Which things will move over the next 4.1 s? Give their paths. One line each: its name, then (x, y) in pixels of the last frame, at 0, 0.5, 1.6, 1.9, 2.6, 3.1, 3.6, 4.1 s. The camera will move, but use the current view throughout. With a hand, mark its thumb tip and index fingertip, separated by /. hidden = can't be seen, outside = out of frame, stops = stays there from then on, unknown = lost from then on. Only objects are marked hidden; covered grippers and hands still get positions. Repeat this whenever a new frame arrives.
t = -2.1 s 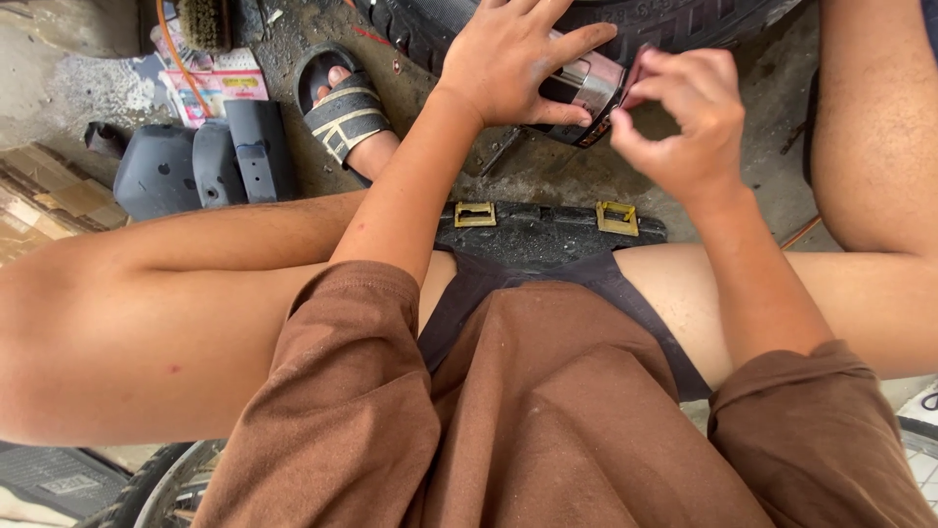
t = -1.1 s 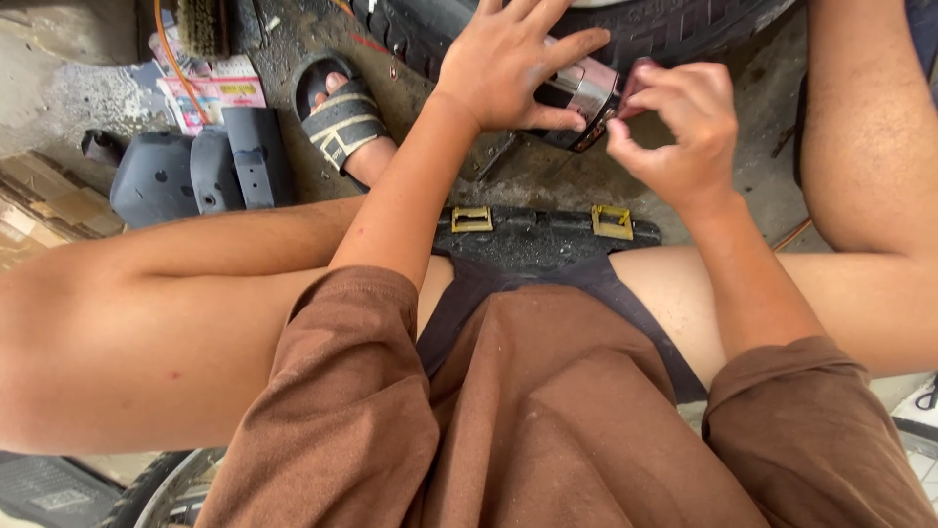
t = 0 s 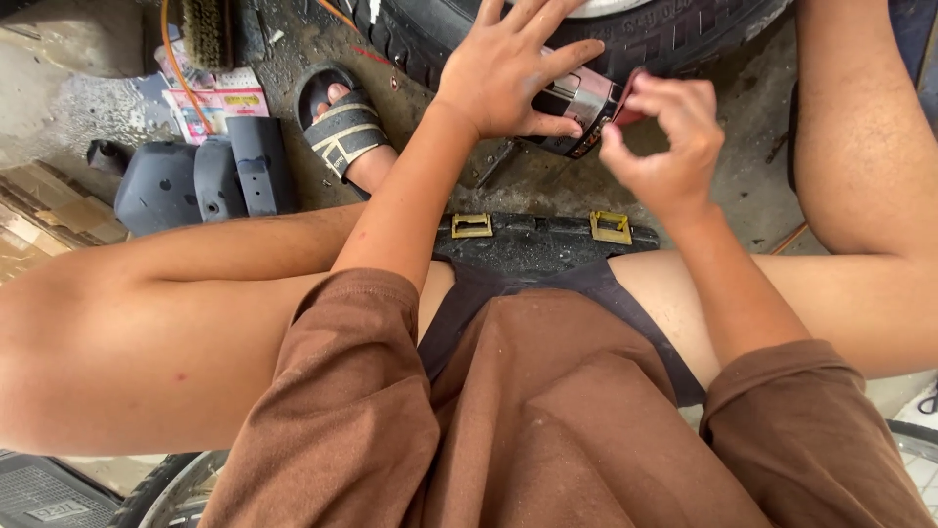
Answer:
silver and black Suzuki cover: (576, 109) (580, 109) (573, 108) (576, 108) (579, 111) (582, 104) (630, 131) (651, 62)
folded dark red sandpaper: (629, 97) (631, 112) (628, 101) (613, 117) (659, 102) (728, 75) (710, 77) (672, 81)
left hand: (585, 133)/(596, 44) (587, 129)/(599, 40) (585, 133)/(598, 44) (587, 132)/(597, 43) (587, 133)/(597, 46) (580, 127)/(579, 52) (656, 141)/(646, 81) (644, 74)/outside
right hand: (610, 124)/(627, 103) (615, 137)/(632, 117) (608, 127)/(630, 104) (597, 141)/(611, 119) (639, 128)/(663, 103) (741, 96)/(751, 69) (750, 89)/(721, 36) (688, 101)/(684, 46)

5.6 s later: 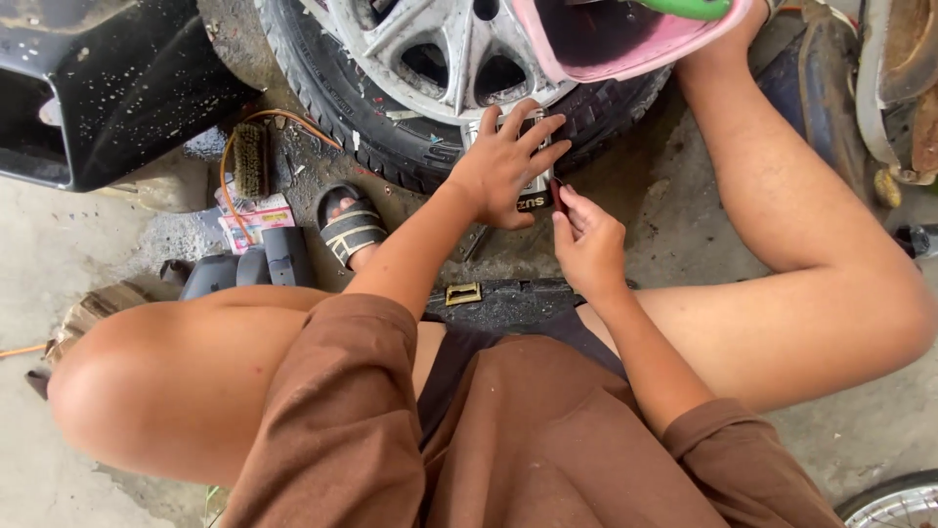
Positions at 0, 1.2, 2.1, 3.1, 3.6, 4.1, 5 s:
left hand: (537, 220)/(568, 141) (521, 234)/(569, 134) (517, 233)/(572, 134) (513, 216)/(573, 134) (517, 222)/(579, 129) (523, 233)/(574, 136) (521, 224)/(573, 134)
right hand: (556, 216)/(561, 189) (560, 216)/(551, 190) (560, 234)/(547, 207) (565, 222)/(547, 204) (571, 225)/(558, 212) (577, 219)/(559, 216) (562, 220)/(554, 196)

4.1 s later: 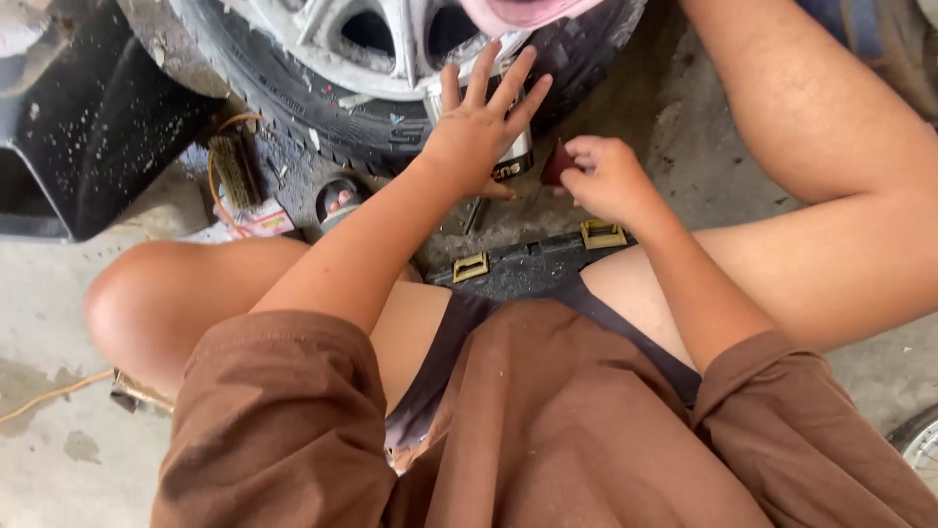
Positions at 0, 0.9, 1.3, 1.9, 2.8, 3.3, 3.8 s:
folded dark red sandpaper: (557, 163) (545, 164) (532, 161) (532, 157) (519, 168) (535, 161) (521, 178)
right hand: (568, 174)/(549, 173) (549, 180)/(539, 153) (534, 181)/(538, 145) (546, 173)/(539, 144) (529, 188)/(528, 151) (543, 177)/(539, 145) (530, 195)/(531, 162)

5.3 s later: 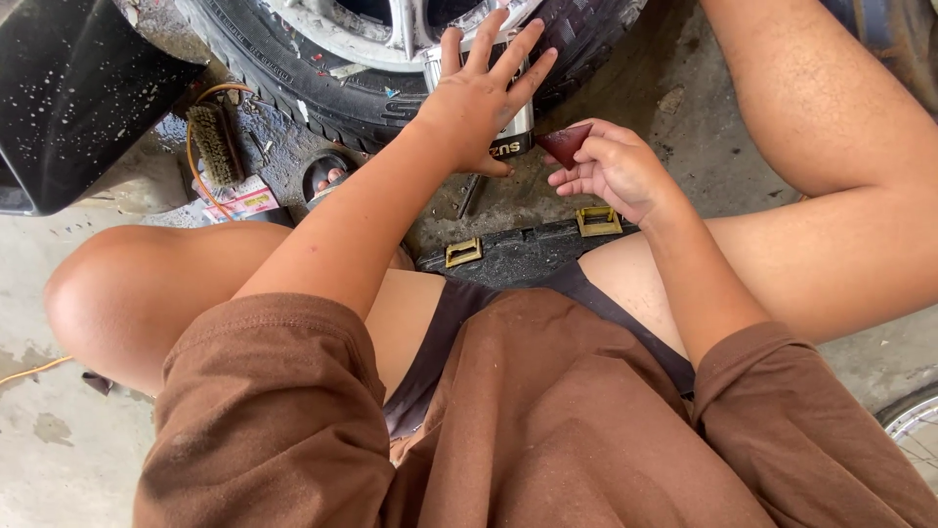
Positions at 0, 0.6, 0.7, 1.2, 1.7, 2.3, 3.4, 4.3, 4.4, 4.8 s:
folded dark red sandpaper: (564, 144) (538, 149) (543, 150) (545, 139) (543, 137) (543, 151) (543, 139) (543, 151) (543, 134) (541, 150)
right hand: (579, 156)/(558, 141) (541, 145)/(561, 141) (542, 139)/(546, 127) (538, 122)/(541, 121) (534, 123)/(548, 126) (535, 137)/(546, 140) (537, 124)/(544, 123) (534, 136)/(546, 142) (537, 118)/(544, 119) (537, 137)/(547, 141)

